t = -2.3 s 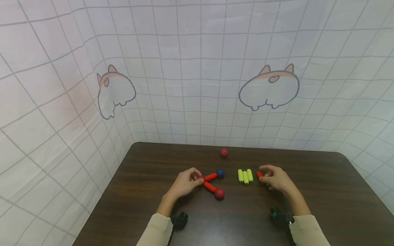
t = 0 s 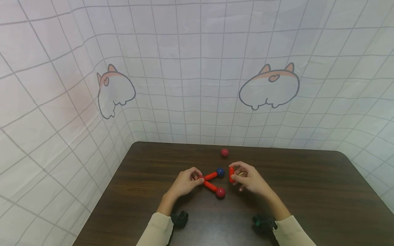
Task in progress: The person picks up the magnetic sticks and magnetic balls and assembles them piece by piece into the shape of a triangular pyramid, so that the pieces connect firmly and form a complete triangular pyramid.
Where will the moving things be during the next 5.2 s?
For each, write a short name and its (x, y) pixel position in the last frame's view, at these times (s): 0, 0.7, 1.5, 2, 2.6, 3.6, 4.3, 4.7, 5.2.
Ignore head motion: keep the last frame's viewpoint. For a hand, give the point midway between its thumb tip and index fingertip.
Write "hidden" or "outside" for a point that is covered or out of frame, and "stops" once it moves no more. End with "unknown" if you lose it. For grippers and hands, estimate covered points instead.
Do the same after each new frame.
red magnetic stick: (231, 174) (225, 179) (223, 181) (222, 182) (222, 182) stops
right hand: (229, 170) (222, 174) (222, 176) (221, 178) (221, 179) (245, 164) (247, 170) (251, 170) (253, 171)

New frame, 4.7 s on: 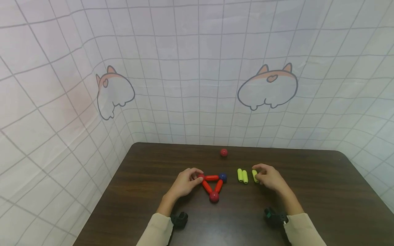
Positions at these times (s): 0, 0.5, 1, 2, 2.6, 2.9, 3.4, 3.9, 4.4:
yellow magnetic stick: (255, 176) (255, 175) (252, 168) (235, 172) (229, 176) (227, 178) (221, 182) (219, 184) (218, 184)
right hand: (250, 170) (253, 171) (249, 163) (232, 168) (226, 172) (224, 174) (220, 178) (217, 180) (216, 180)

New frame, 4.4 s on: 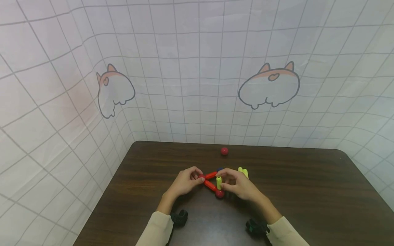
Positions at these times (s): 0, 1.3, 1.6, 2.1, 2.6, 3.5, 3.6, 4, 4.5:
yellow magnetic stick: (219, 183) (213, 186) (213, 186) (213, 182) (213, 181) (206, 176) stops
yellow magnetic stick: (246, 173) (246, 176) (246, 176) (253, 176) (252, 174) (251, 170) (251, 168) (246, 166) (238, 168)
left hand: (203, 175) (204, 172) (204, 173) (205, 172) (212, 181) (206, 176) stops
right hand: (217, 179) (242, 168) (242, 171) (248, 170) (248, 170) (248, 164) (247, 163) (242, 162) (235, 164)

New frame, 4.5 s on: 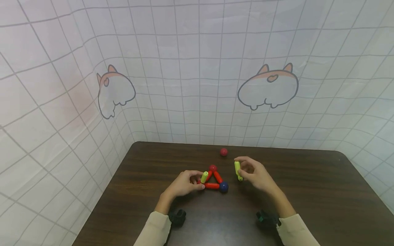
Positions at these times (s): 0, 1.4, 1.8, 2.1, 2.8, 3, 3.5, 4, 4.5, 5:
yellow magnetic stick: (237, 168) (222, 178) (221, 180) (221, 180) (221, 180) (220, 180) (219, 181) (216, 184) (213, 185) (212, 186)
right hand: (234, 165) (220, 174) (219, 176) (219, 176) (219, 179) (219, 179) (218, 181) (219, 180) (235, 170) (236, 174)

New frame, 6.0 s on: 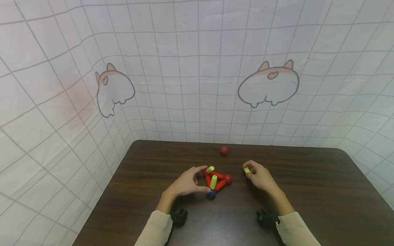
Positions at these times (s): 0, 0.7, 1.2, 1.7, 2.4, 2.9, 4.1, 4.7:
yellow magnetic stick: (247, 170) (241, 168) (235, 168) (229, 171) (225, 175) stops
right hand: (242, 169) (237, 166) (232, 165) (227, 170) (222, 174) (221, 175) stops

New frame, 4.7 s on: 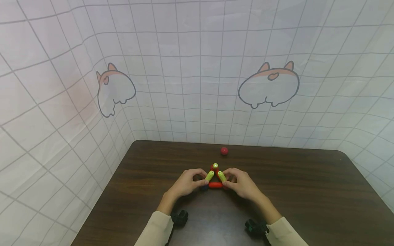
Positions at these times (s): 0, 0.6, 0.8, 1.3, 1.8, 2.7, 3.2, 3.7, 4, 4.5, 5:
red magnetic ball: (224, 151) (224, 151) (224, 151) (224, 151) (224, 151) (224, 152) (226, 155) (230, 159) (232, 161) (231, 159) (228, 160)
right hand: (221, 177) (220, 177) (224, 175) (231, 169) (230, 159) (222, 150) (222, 155) (225, 158) (227, 160) (226, 158) (222, 159)

